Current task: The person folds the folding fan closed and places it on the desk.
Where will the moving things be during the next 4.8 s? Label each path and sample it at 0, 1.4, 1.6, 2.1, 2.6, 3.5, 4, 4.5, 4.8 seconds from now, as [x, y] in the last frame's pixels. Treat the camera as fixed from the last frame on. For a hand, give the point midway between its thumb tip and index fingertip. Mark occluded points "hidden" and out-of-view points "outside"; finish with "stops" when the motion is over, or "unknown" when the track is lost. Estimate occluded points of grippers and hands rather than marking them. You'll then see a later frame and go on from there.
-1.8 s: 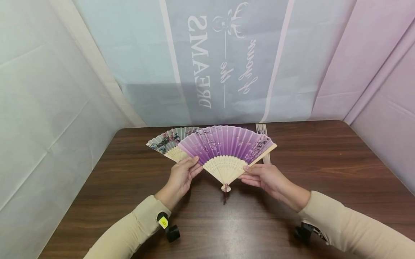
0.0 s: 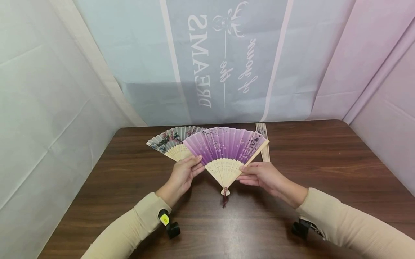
left hand: [204, 158] [206, 158] [207, 158] [208, 159] [210, 160] [211, 160] [211, 161] stops
right hand: [242, 171] [241, 172] [241, 172] [239, 174] [239, 175] [238, 174] [236, 176] stops

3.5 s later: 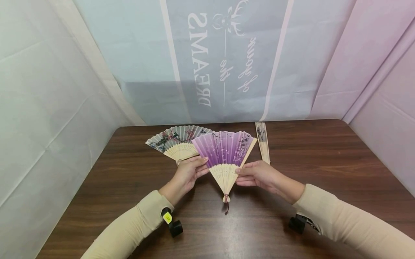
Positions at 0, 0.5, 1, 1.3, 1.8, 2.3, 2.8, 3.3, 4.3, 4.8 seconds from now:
left hand: [210, 159] [211, 161] [213, 162] [213, 162] [215, 163] [215, 164] [216, 164] [217, 164] [218, 165] [220, 165]
right hand: [238, 174] [235, 175] [234, 177] [233, 177] [232, 178] [232, 179] [232, 180] [232, 180] [230, 182] [229, 182]

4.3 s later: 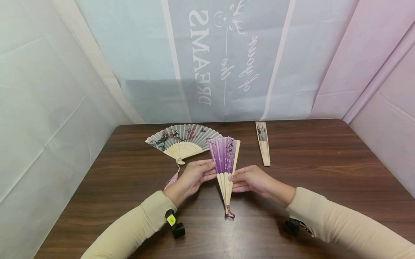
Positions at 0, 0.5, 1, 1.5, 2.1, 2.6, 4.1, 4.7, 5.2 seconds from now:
purple folding fan: [225, 166] [225, 166] [227, 166] [229, 166] [229, 166] [229, 166] [234, 153] [237, 145] [238, 144]
left hand: [218, 164] [220, 165] [224, 169] [227, 173] [229, 173] [229, 173] [237, 154] [240, 145] [240, 143]
right hand: [231, 181] [230, 181] [230, 180] [230, 180] [230, 179] [230, 178] [240, 159] [243, 149] [244, 149]

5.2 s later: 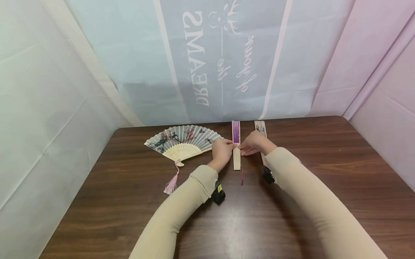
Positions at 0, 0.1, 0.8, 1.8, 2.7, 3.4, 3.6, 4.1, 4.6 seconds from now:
gray floral folding fan with pink tassel: [182, 142] [182, 142] [182, 142] [182, 142] [183, 144] [183, 144] [183, 144] [183, 146] [195, 141]
left hand: [239, 144] [239, 144] [237, 147] [159, 137] [142, 140] [144, 140] [144, 141] [139, 145] [147, 151]
right hand: [243, 149] [242, 149] [244, 150] [215, 160] [196, 156] [197, 155] [197, 155] [199, 156] [212, 154]

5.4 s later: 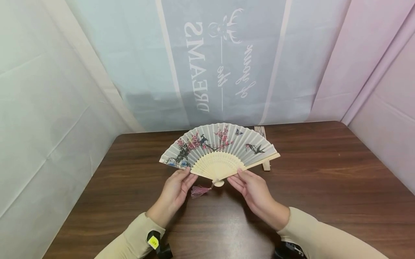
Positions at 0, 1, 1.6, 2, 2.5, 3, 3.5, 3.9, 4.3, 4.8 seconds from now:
gray floral folding fan with pink tassel: [219, 151] [226, 157] [224, 157] [225, 158] [224, 158] stops
left hand: [191, 170] [201, 171] [201, 171] [202, 170] [203, 169] [205, 168] [206, 169] [207, 169] stops
right hand: [239, 171] [247, 178] [245, 177] [245, 177] [243, 176] [242, 177] [239, 181] stops

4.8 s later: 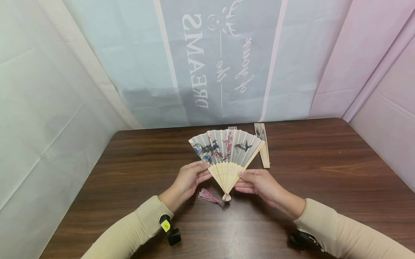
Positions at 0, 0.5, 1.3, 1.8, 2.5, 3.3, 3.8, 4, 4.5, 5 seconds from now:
gray floral folding fan with pink tassel: [226, 159] [226, 162] [224, 163] [224, 163] [227, 162] [227, 165] [229, 167] stops
left hand: [212, 165] [213, 167] [214, 168] [215, 168] [219, 167] [221, 169] [222, 170] [222, 169] stops
right hand: [240, 178] [239, 180] [236, 180] [236, 181] [237, 180] [236, 183] [235, 185] stops

